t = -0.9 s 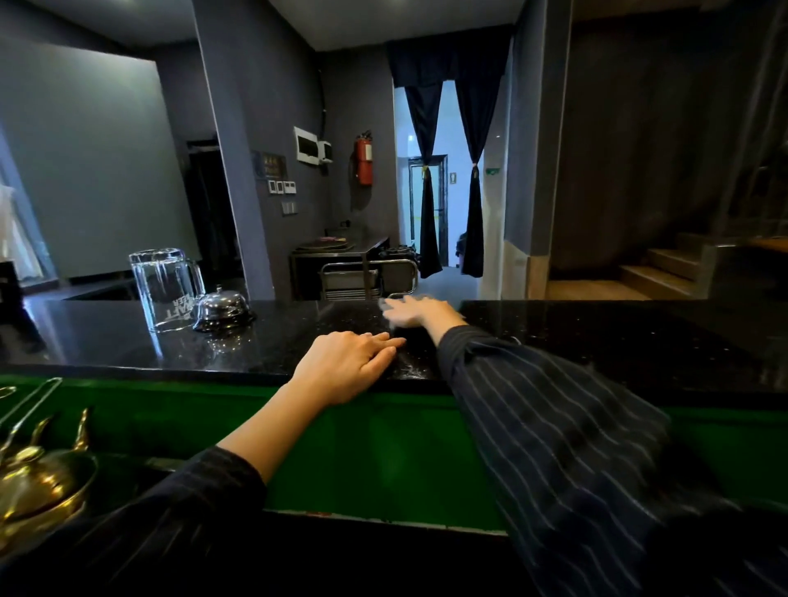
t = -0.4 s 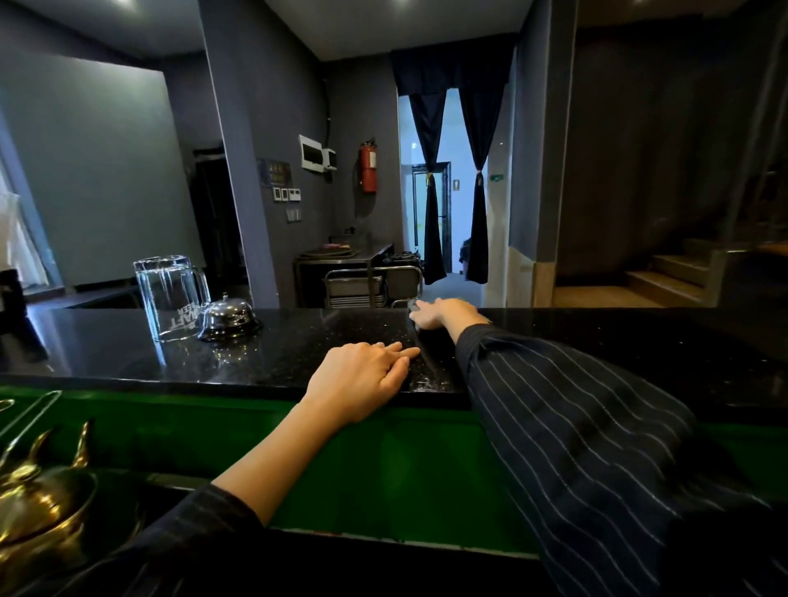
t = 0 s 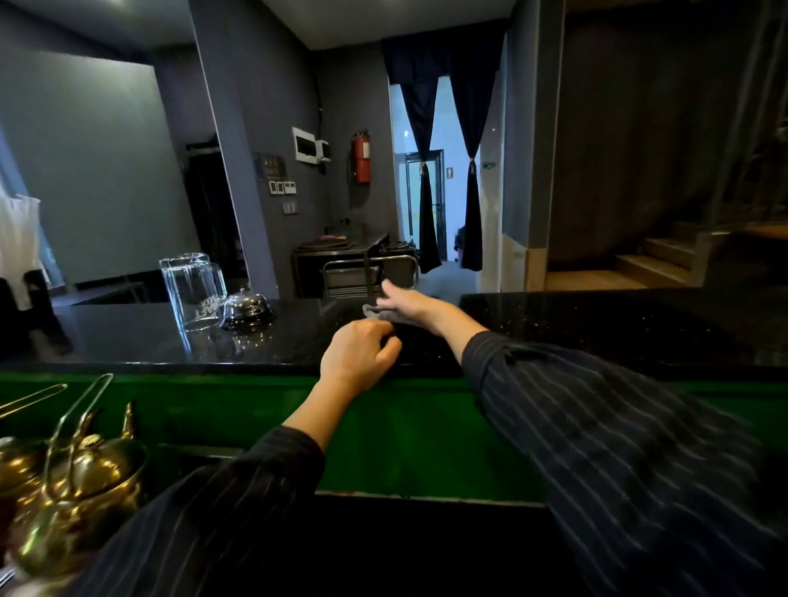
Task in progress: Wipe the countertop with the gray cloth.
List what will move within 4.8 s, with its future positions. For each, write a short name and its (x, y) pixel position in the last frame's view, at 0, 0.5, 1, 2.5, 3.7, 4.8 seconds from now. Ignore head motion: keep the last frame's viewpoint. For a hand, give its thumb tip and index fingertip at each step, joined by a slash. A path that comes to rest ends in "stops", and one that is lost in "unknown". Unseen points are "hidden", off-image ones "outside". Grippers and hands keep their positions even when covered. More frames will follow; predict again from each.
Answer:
gray cloth: (383, 313) (391, 319) (345, 336) (437, 303) (397, 341) (503, 324)
left hand: (395, 337)/(389, 346) (438, 321)/(421, 321) (361, 341)/(364, 324) (469, 320)/(468, 308) (417, 340)/(410, 319) (543, 324)/(517, 318)
right hand: (381, 283)/(379, 301) (463, 323)/(472, 316) (466, 332)/(470, 326) (475, 327)/(473, 320) (598, 308)/(587, 307) (680, 347)/(667, 315)

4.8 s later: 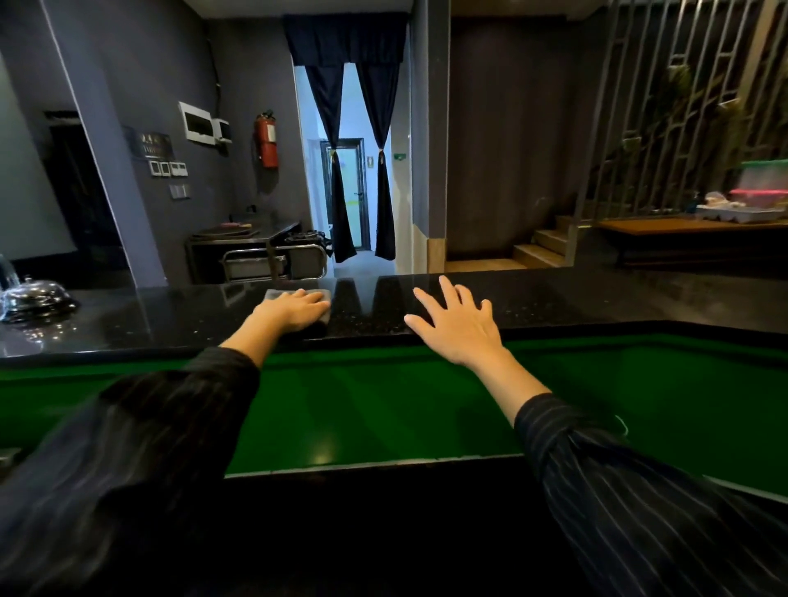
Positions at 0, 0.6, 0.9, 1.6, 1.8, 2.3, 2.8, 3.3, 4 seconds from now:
gray cloth: (298, 303) (394, 300) (357, 300) (380, 304) (424, 301) (370, 323) (343, 335) (63, 368) outside
left hand: (325, 301)/(320, 297) (415, 306)/(420, 291) (382, 301)/(379, 293) (410, 304)/(404, 294) (460, 302)/(453, 291) (386, 353)/(389, 299) (312, 356)/(344, 323) (35, 378)/(21, 381) outside
right hand: (409, 315)/(417, 290) (408, 315)/(437, 271) (419, 311)/(435, 310) (473, 305)/(473, 305) (474, 304)/(476, 304) (481, 306)/(475, 306) (402, 342)/(384, 293) (93, 339)/(103, 336) outside/(12, 318)

